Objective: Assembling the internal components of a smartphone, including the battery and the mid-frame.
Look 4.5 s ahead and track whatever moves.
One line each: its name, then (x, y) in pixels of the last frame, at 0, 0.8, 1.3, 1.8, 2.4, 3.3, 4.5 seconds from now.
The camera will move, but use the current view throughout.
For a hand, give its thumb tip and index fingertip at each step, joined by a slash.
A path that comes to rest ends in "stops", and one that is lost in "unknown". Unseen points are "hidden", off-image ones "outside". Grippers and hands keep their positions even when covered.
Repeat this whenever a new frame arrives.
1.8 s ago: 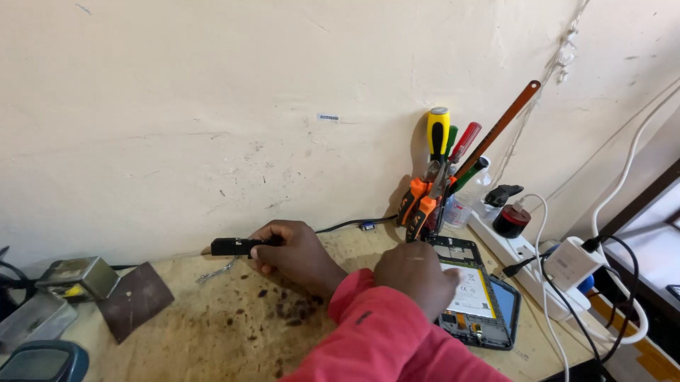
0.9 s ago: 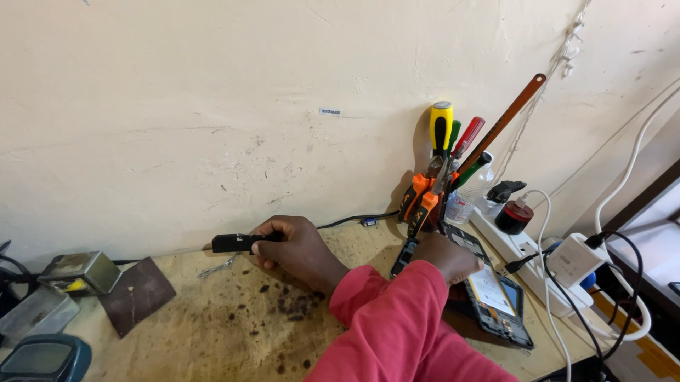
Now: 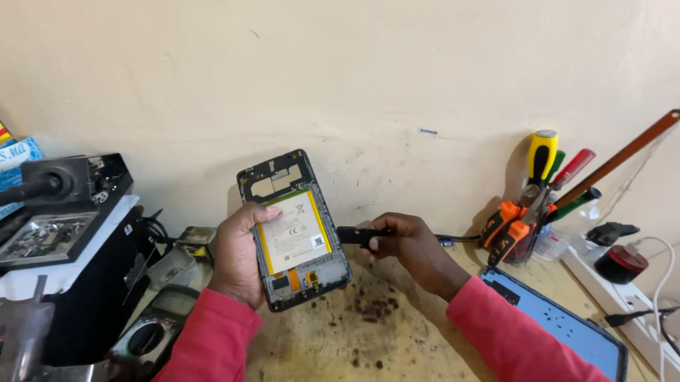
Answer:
opened smartphone with exposed battery: (293, 230) (296, 245) (270, 233) (253, 227) (264, 230) (287, 243) (330, 278)
black plastic speaker cover with small circuit board: (362, 236) (338, 266) (316, 270) (331, 275) (344, 287) (331, 271) (361, 293)
left hand: (281, 214)/(287, 201) (283, 230)/(287, 216) (254, 225)/(253, 213) (239, 220)/(231, 220) (251, 222)/(241, 206) (277, 231)/(271, 216) (332, 262)/(318, 250)
right hand: (367, 242)/(362, 237) (362, 253)/(348, 245) (338, 272)/(328, 242) (344, 273)/(344, 256) (355, 287)/(340, 254) (361, 268)/(325, 265) (369, 297)/(355, 271)

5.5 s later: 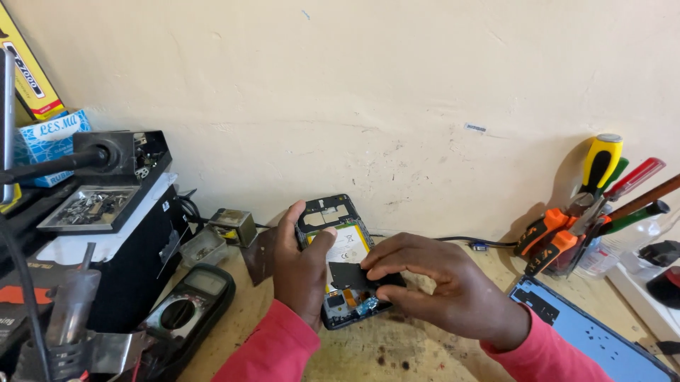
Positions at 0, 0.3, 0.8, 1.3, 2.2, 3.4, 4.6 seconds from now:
opened smartphone with exposed battery: (342, 255) (338, 254) (338, 255) (329, 246) (329, 243) (322, 239) (317, 230)
black plastic speaker cover with small circuit board: (361, 278) (355, 277) (356, 279) (352, 272) (357, 268) stops
left hand: (329, 229)/(306, 201) (327, 228)/(320, 209) (327, 229)/(327, 216) (322, 228)/(318, 212) (327, 232)/(319, 215) (322, 231)/(314, 215) (315, 230)/(307, 213)
right hand: (377, 294)/(368, 275) (373, 297)/(366, 283) (374, 313)/(368, 298) (367, 304)/(367, 293) (374, 303)/(366, 294) (366, 299)/(373, 299) (369, 289)/(375, 285)

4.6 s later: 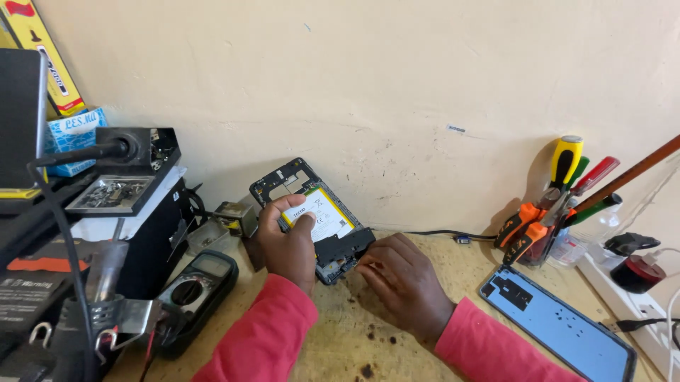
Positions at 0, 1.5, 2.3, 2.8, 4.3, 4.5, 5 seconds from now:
opened smartphone with exposed battery: (312, 218) (318, 222) (318, 224) (318, 224) (318, 225) (318, 225) (327, 230)
black plastic speaker cover with small circuit board: (344, 246) (348, 254) (350, 255) (350, 254) (349, 254) (348, 255) (354, 265)
left hand: (310, 217)/(303, 202) (315, 219)/(310, 206) (315, 218)/(310, 206) (315, 219)/(309, 207) (316, 221)/(310, 206) (315, 220)/(309, 207) (324, 227)/(320, 212)
right hand: (358, 265)/(363, 263) (363, 271)/(363, 271) (358, 274)/(367, 277) (358, 275)/(362, 273) (361, 271)/(369, 260) (365, 268)/(370, 256) (377, 250)/(370, 236)

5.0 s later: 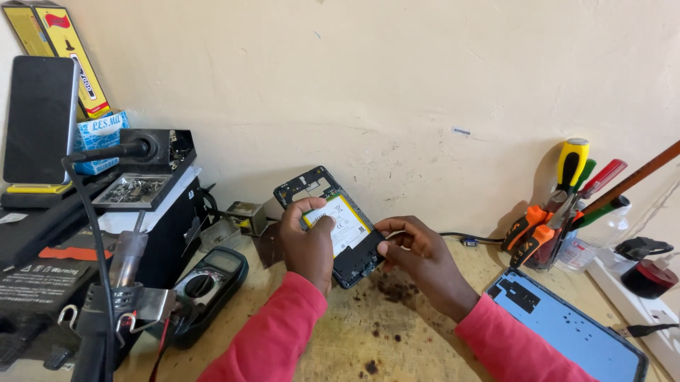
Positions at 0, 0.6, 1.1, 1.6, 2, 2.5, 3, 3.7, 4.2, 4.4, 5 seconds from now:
opened smartphone with exposed battery: (333, 224) (339, 228) (359, 242) (348, 258) (340, 256) (336, 256) (334, 259) (337, 260) (341, 255) stops
black plastic speaker cover with small circuit board: (359, 258) (371, 251) (390, 246) (389, 259) (371, 250) (368, 248) (368, 252) (369, 253) (372, 250) stops
left hand: (331, 221)/(326, 207) (335, 227)/(327, 216) (371, 214)/(364, 209) (400, 229)/(377, 227) (377, 223)/(362, 225) (371, 217)/(352, 215) (372, 224)/(351, 218) (371, 230)/(361, 213) (377, 249)/(374, 220) (381, 275)/(374, 218) (381, 289)/(374, 222)
right hand: (381, 243)/(375, 230) (394, 234)/(379, 227) (410, 222)/(390, 213) (403, 220)/(383, 215) (401, 227)/(389, 226) (395, 234)/(390, 242) (390, 243)/(388, 249) (392, 251)/(383, 244) (391, 248)/(387, 246) (392, 248)/(387, 246) (397, 249)/(390, 247)

